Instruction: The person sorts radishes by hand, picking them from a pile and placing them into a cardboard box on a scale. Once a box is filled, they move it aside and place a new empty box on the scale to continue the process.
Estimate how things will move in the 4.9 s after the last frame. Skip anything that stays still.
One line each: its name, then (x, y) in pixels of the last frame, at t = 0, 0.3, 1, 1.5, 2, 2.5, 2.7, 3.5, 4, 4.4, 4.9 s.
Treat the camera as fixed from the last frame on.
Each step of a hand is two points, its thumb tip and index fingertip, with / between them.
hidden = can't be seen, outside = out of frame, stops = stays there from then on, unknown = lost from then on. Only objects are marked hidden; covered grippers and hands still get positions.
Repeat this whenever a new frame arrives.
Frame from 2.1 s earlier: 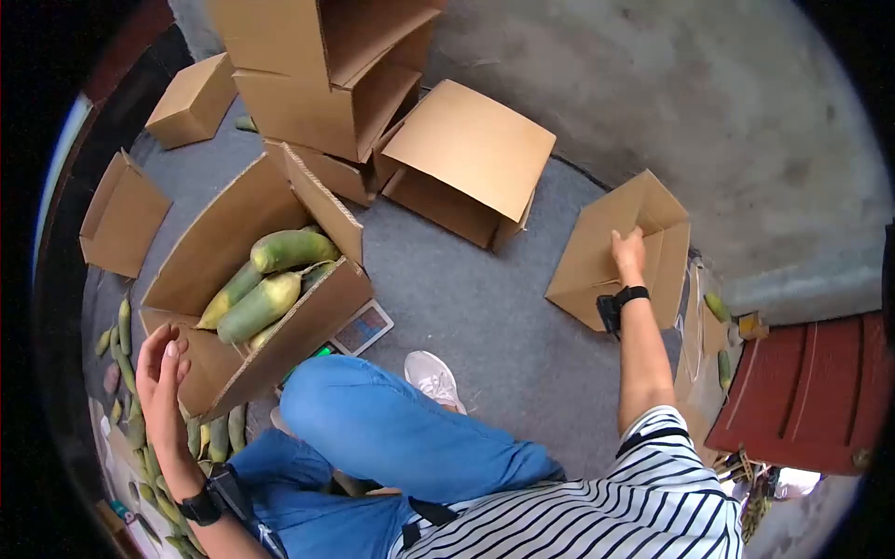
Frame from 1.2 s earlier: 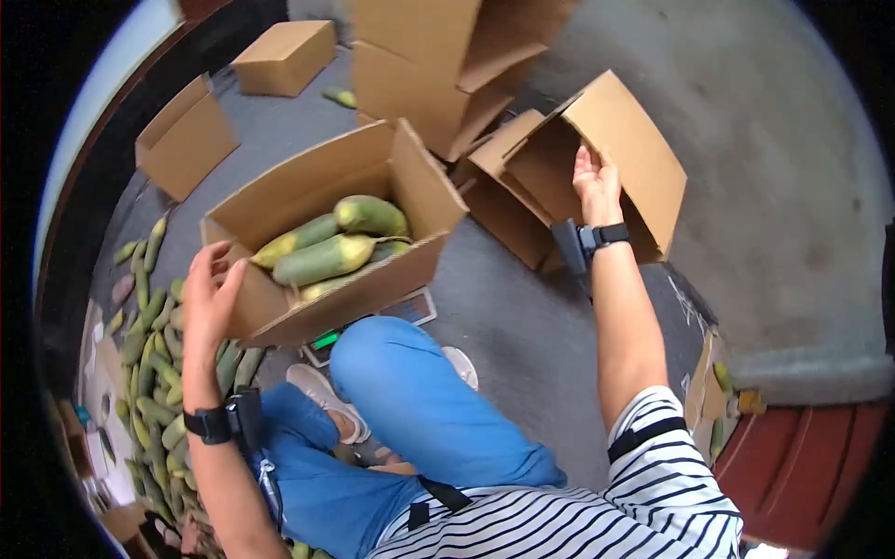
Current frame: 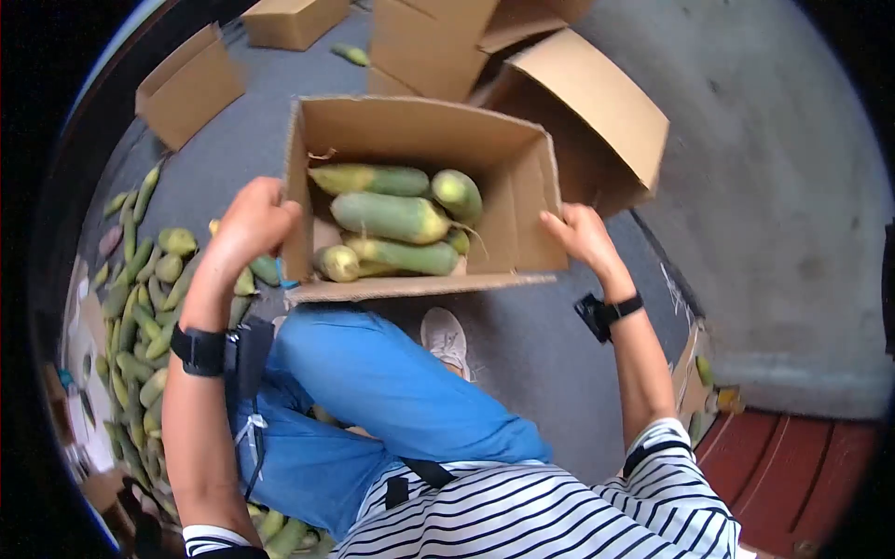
open cardboard box: (580, 123) (580, 123) (580, 123) (587, 139) (584, 195) (300, 180) (246, 220) (259, 252) (259, 252) (271, 205) (286, 190)
open cardboard box: (422, 198) (572, 334) (607, 406) (607, 406) (607, 406) (607, 406) hidden hidden hidden hidden hidden
left hand: (290, 207)/(287, 218) (534, 334)/(523, 326) (242, 361)/(223, 341) (219, 363)/(200, 350) (212, 375)/(194, 363) (211, 382)/(191, 370) (211, 380)/(193, 371) (211, 385)/(192, 382) (168, 406)/(169, 399) (300, 455)/(285, 451) (217, 440)/(213, 434)
right hand: (543, 216)/(557, 227) (635, 393)/(635, 402) (629, 217)/(603, 215) (621, 146)/(616, 140) (675, 271)/(671, 251) (328, 220)/(329, 204) (279, 237)/(264, 214) unknown

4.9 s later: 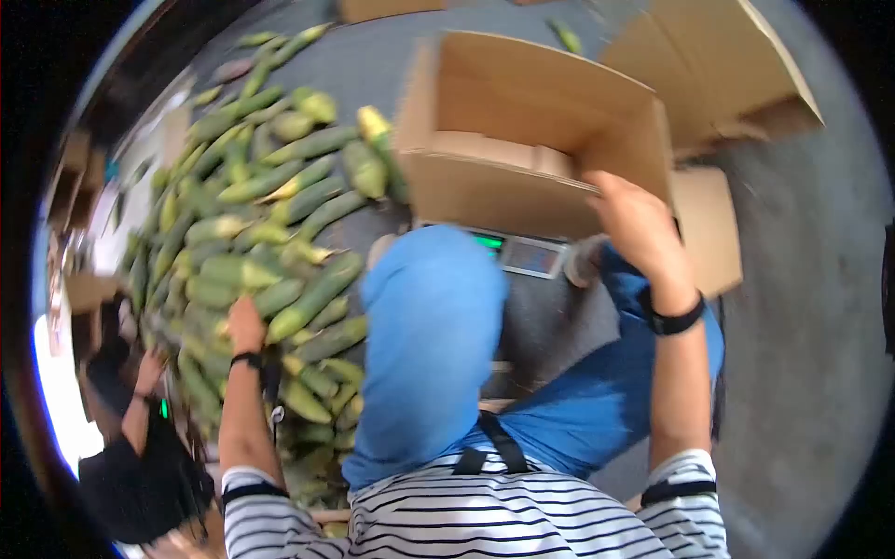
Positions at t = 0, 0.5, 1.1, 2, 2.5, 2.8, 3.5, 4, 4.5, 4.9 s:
open cardboard box: (531, 140) (564, 156) (555, 168) (527, 169) (522, 165) (532, 162) (539, 169) (523, 171) (538, 152) (554, 156)
green radish with pale tip: hidden (280, 298) (506, 96) hidden hidden (504, 162) stops
green radish: (333, 340) (333, 340) (333, 340) (333, 340) (333, 340) (356, 331) (614, 131) hidden hidden hidden
thick dull green radish: hidden hidden hidden (267, 348) (267, 348) (267, 348) (267, 348) (267, 348) (278, 337) (327, 237)
left hand: (252, 316)/(251, 308) (288, 327)/(266, 310) (506, 157)/(505, 88) (303, 379)/(281, 374) (332, 340)/(331, 326) (343, 362)/(334, 335) (568, 143)/(580, 98) (260, 331)/(257, 309) (289, 349)/(280, 323) (297, 257)/(232, 191)
right hand: (600, 202)/(599, 182) (605, 205)/(603, 199) (599, 205)/(597, 195) (590, 204)/(603, 200) (589, 206)/(601, 203) (591, 205)/(602, 201) (588, 206)/(599, 201) (581, 218)/(596, 211) (601, 200)/(597, 189) (604, 205)/(598, 199)

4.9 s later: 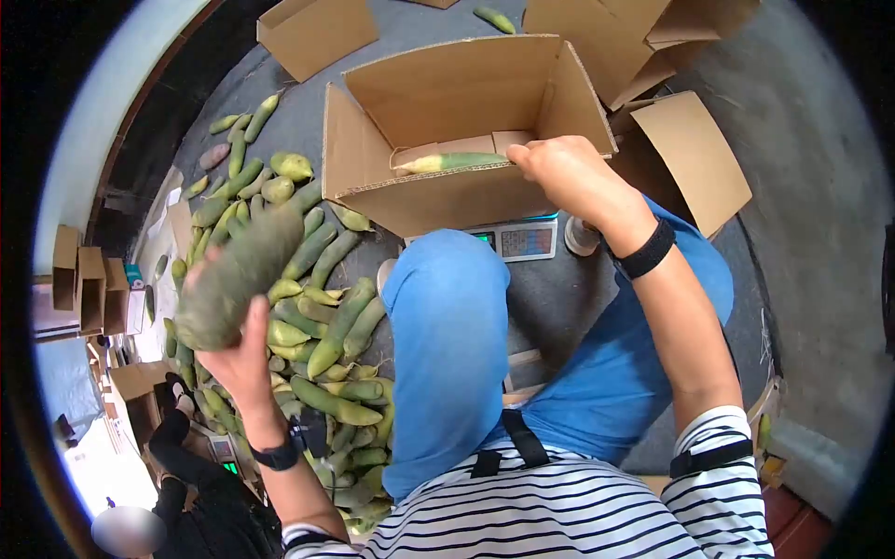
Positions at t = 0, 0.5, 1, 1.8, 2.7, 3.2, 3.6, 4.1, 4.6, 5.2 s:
open cardboard box: (464, 140) (464, 142) (449, 154) (459, 139) (430, 145) (456, 131) (462, 135) (452, 142) (433, 145) (458, 137)
long green radish: (333, 402) (333, 402) (320, 403) (242, 349) (430, 141) stops
plump green radish with yellow end: (273, 421) (273, 421) (273, 421) (273, 421) (273, 421) (281, 414) (250, 289) (450, 145) stops
dull green radish: hidden hidden (249, 399) (249, 399) (249, 399) (249, 399) (249, 399) (249, 399) (249, 399) (283, 359)
left hand: (258, 296)/(203, 263) (359, 171)/(342, 145) (356, 428)/(352, 417) (211, 394)/(201, 376) (325, 416)/(319, 406) (299, 411)/(296, 395) (234, 326)/(191, 309) (357, 305)/(340, 290) (328, 408)/(323, 397) (284, 357)/(261, 360)

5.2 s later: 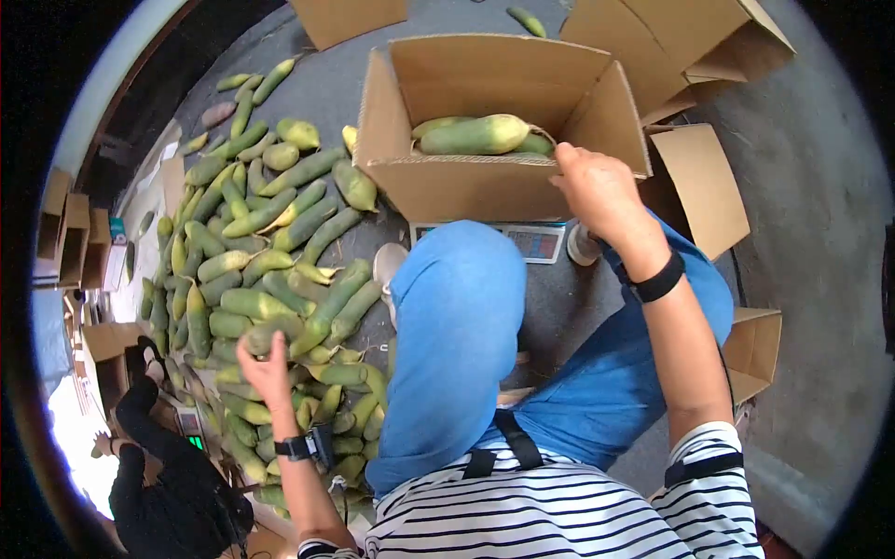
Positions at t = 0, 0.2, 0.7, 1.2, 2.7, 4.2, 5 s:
open cardboard box: (501, 130) (500, 128) (486, 133) (474, 124) (505, 123) (505, 130) (485, 131)
dull green radish: (273, 335) (235, 217) hidden hidden (500, 149) hidden hidden
tapered light green radish: (257, 305) (257, 305) (257, 305) (257, 305) (494, 110) (539, 114) (539, 114)
long green radish with yellow tip: hidden hidden hidden hidden hidden (287, 148) (494, 151)
left hand: (274, 333)/(248, 333) (221, 250)/(184, 244) (339, 326)/(322, 315) (316, 346)/(300, 326) (422, 165)/(396, 114) (219, 216)/(194, 160) (389, 370)/(379, 359)

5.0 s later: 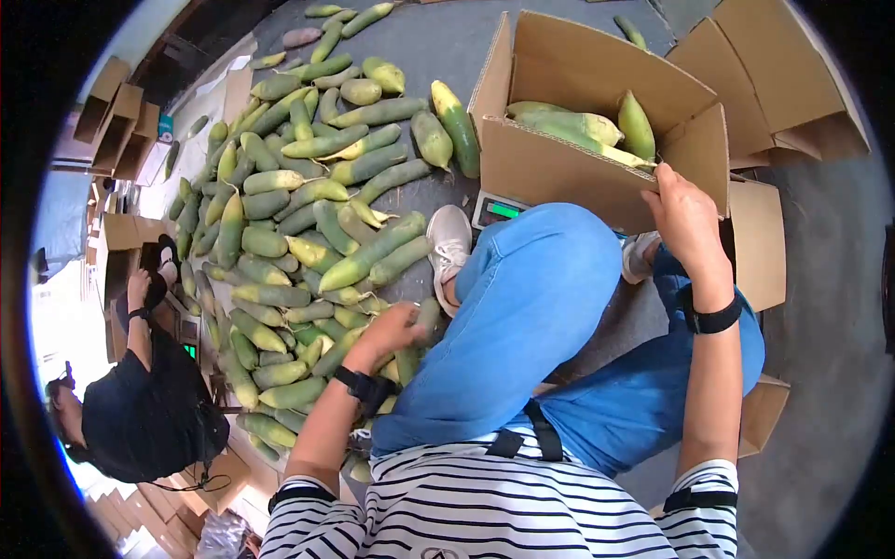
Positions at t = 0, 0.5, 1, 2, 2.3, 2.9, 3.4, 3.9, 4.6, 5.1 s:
open cardboard box: (761, 414) (761, 414) (761, 414) (761, 414) (761, 414) (761, 414) (761, 414) (761, 414) (761, 414) (743, 427)
slender dull green radish: (400, 260) (400, 260) (404, 258) (556, 96) stops
curved green radish: (401, 348) (401, 348) (401, 348) (401, 348) (401, 348) (401, 348) (395, 315) (677, 79) hidden hidden
left hand: (423, 329)/(415, 315) (394, 341)/(386, 326) (394, 285)/(383, 262) (531, 145)/(534, 100) (413, 292)/(407, 270) (386, 341)/(373, 335) (417, 335)/(402, 329) (628, 112)/(641, 65) (499, 243)/(492, 192) (458, 230)/(450, 186)
right hand: (650, 195)/(663, 186) (651, 192)/(663, 177) (650, 197)/(666, 187) (650, 195)/(664, 189) (649, 195)/(660, 189) (647, 193)/(663, 186) (648, 195)/(666, 186) (645, 196)/(663, 189) (681, 194)/(697, 169) (757, 388)/(764, 385)

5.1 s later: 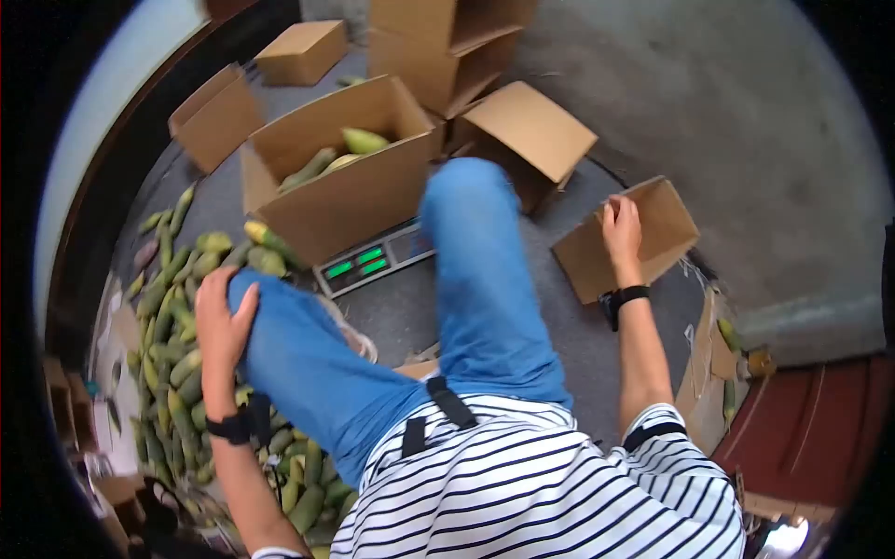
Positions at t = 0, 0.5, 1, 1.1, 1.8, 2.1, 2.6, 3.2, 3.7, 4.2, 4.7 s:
open cardboard box: (340, 168) (340, 168) (340, 168) (340, 168) (340, 167) (341, 169) (441, 171) (634, 363) stops
open cardboard box: (629, 240) (635, 243) (678, 232) (683, 216) (553, 98) (556, 102) (556, 102) (556, 102) (552, 102) (577, 94) (365, 139)
left hand: (251, 288)/(234, 269) (240, 304)/(225, 284) (244, 177)/(240, 171) (243, 170)/(238, 167) (255, 195)/(246, 199) (253, 194)/(251, 197) (334, 166)/(329, 170) (470, 235)/(456, 229) (264, 275)/(240, 266) (258, 268)/(237, 264) (252, 272)/(235, 266)
right hand: (609, 205)/(614, 198) (596, 263)/(608, 259) (702, 231)/(695, 236) (702, 211)/(694, 215) (482, 105)/(485, 105) (402, 114)/(431, 124) (536, 185)/(539, 190) (689, 397)/(692, 403) (577, 95)/(562, 113) (619, 124)/(614, 129) (384, 165)/(382, 151)

